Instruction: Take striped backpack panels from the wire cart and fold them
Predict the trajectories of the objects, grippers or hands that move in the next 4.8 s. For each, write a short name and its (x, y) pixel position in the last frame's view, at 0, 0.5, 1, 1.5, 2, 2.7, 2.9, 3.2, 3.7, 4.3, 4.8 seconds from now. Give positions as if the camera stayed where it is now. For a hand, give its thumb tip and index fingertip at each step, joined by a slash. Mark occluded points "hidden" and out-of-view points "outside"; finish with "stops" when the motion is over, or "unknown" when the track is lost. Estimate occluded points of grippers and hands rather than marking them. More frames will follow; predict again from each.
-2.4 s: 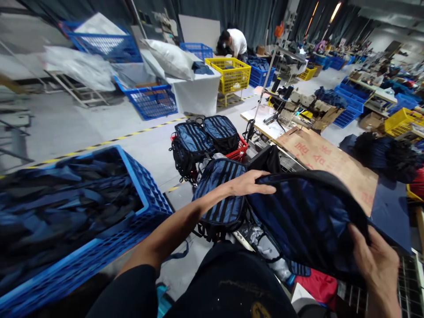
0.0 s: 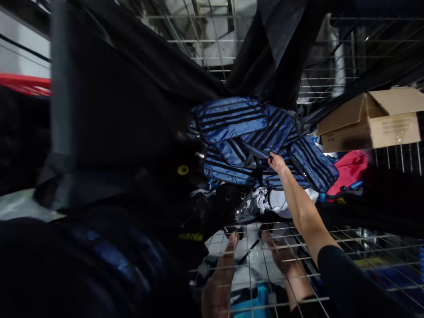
blue striped backpack panel: (260, 145) outside hidden hidden hidden hidden hidden hidden hidden hidden hidden

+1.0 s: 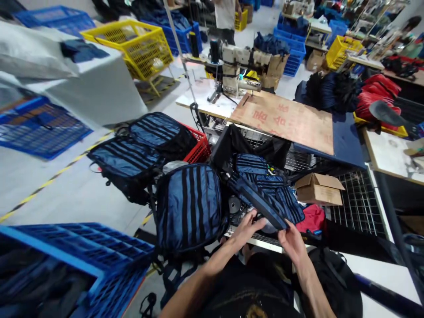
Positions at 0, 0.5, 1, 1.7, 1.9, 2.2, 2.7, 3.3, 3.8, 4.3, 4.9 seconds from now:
blue striped backpack panel: (260, 204) (288, 237) (294, 244) (288, 239) (270, 247) (265, 249) (345, 257) (311, 272) hidden (316, 238) outside
left hand: (264, 215)/(263, 205) (248, 172)/(247, 175) (269, 205)/(261, 202) (276, 226)/(263, 232) (250, 169)/(246, 182) (269, 177)/(266, 188) (197, 172)/(190, 166) (296, 215)/(290, 204) (265, 223)/(272, 221) (253, 188)/(259, 188) (260, 263)/(246, 249)
right hand: (283, 218)/(285, 220) (284, 244)/(285, 231) (281, 205)/(281, 216) (274, 197)/(275, 209) (265, 215)/(268, 225) (267, 213)/(268, 206) (364, 198)/(349, 198) (266, 234)/(268, 227) (319, 254)/(325, 250) (336, 208)/(332, 209) (380, 205)/(371, 198)

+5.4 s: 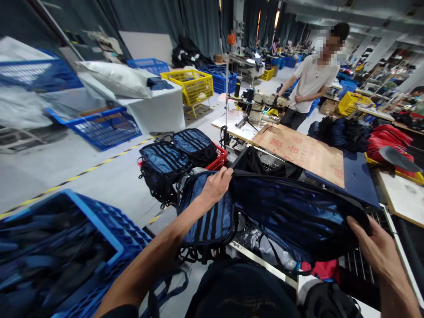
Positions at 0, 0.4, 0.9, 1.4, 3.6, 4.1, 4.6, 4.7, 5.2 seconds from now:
blue striped backpack panel: (295, 216) (278, 212) (254, 201) (225, 189) (210, 205) stops
blue striped backpack panel: hidden hidden hidden hidden (274, 211) (273, 208) (271, 214) (268, 214) (265, 202)
left hand: (228, 175)/(233, 172) (229, 182)/(234, 176) (192, 177)/(196, 180) (155, 180)/(162, 180) unknown
right hand: (347, 221)/(346, 215) (319, 225)/(314, 218) (296, 205)/(296, 202) (267, 187)/(267, 188) (275, 220)/(273, 221) (285, 216)/(286, 217) (281, 228)/(278, 230) (282, 223)/(276, 230) (285, 230)/(287, 221)

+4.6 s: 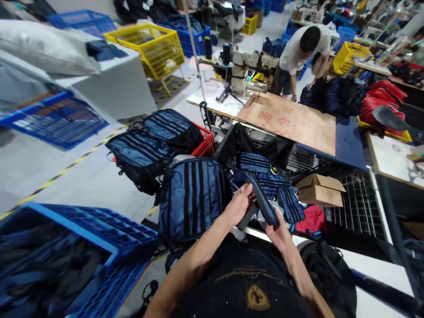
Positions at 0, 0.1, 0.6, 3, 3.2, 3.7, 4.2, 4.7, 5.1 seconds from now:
blue striped backpack panel: (260, 199) (258, 200) (253, 189) (262, 197) (261, 206) (290, 219) (279, 208) (279, 204) (284, 215)
left hand: (252, 184)/(252, 189) (255, 185)/(251, 189) (234, 165)/(233, 167) (277, 182)/(271, 177) (282, 198)/(282, 188) (286, 227)/(272, 223) (257, 207)/(255, 205) (247, 191)/(256, 187) (264, 203)/(276, 197)
right hand: (273, 209)/(270, 211) (273, 205)/(268, 212) (276, 213)/(278, 203) (269, 223)/(270, 230) (275, 226)/(275, 215) (315, 217)/(317, 213) (306, 208)/(313, 213) (315, 205)/(318, 208) (299, 227)/(287, 203)

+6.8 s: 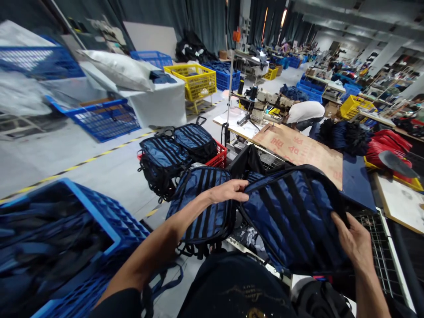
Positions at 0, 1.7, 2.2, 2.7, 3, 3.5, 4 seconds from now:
blue striped backpack panel: (295, 219) (188, 206) stops
blue striped backpack panel: hidden (272, 201) (269, 200) (272, 189) (280, 187) (287, 189) (282, 199)

